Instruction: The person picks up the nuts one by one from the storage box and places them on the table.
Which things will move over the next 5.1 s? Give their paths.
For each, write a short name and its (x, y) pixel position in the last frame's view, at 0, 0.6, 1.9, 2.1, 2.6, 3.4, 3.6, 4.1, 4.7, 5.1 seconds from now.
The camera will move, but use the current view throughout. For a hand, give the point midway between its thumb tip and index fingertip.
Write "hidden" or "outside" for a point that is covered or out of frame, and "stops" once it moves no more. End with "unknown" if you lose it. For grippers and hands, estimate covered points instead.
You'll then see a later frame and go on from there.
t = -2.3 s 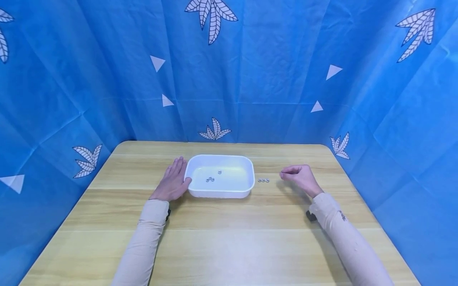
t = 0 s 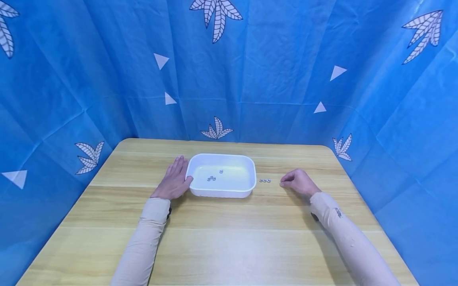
right hand: (278, 184) (271, 183) (263, 162) (253, 160) (225, 170) (215, 181) (214, 181) (211, 180) (214, 185) (215, 184)

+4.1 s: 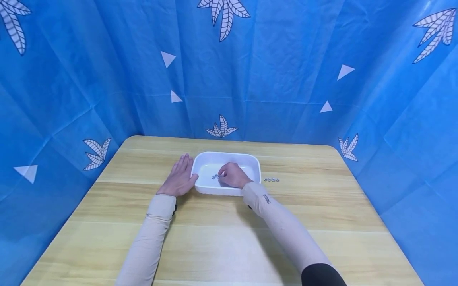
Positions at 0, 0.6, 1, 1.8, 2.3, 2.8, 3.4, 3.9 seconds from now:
small silver hex nut: (219, 176) hidden hidden hidden (228, 176) (232, 174) (246, 171) (259, 170)
right hand: (216, 178) (218, 183) (219, 182) (220, 180) (224, 178) (229, 174) (242, 171) (256, 170)

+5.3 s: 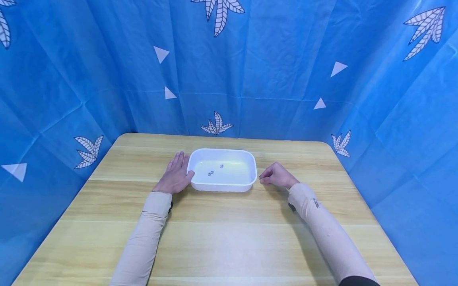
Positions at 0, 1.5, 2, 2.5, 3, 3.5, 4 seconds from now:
right hand: (258, 181) (263, 172) (252, 153) (225, 162) (217, 172) (213, 175) (211, 174)

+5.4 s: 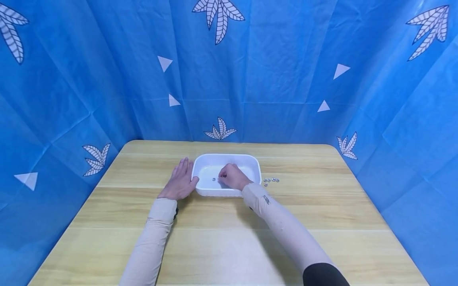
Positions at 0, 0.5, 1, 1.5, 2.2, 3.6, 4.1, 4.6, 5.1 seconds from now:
small silver hex nut: (220, 177) (220, 177) (218, 179) (217, 177) (217, 175) (249, 170) (262, 173) (267, 181) (269, 184)
right hand: (215, 179) (216, 179) (214, 181) (212, 180) (213, 176) (246, 169) (258, 171) (264, 180) (266, 185)

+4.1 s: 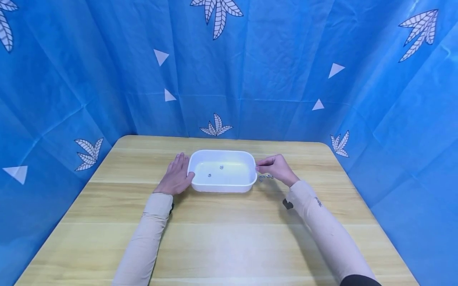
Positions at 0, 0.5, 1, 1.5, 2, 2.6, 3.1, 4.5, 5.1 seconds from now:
small silver hex nut: (257, 169) (262, 177) (264, 180) (264, 182) (265, 181) (265, 181) (264, 181) hidden (265, 181)
right hand: (253, 167) (259, 176) (261, 181) (261, 182) (261, 183) (261, 183) (261, 182) (216, 173) (213, 177)

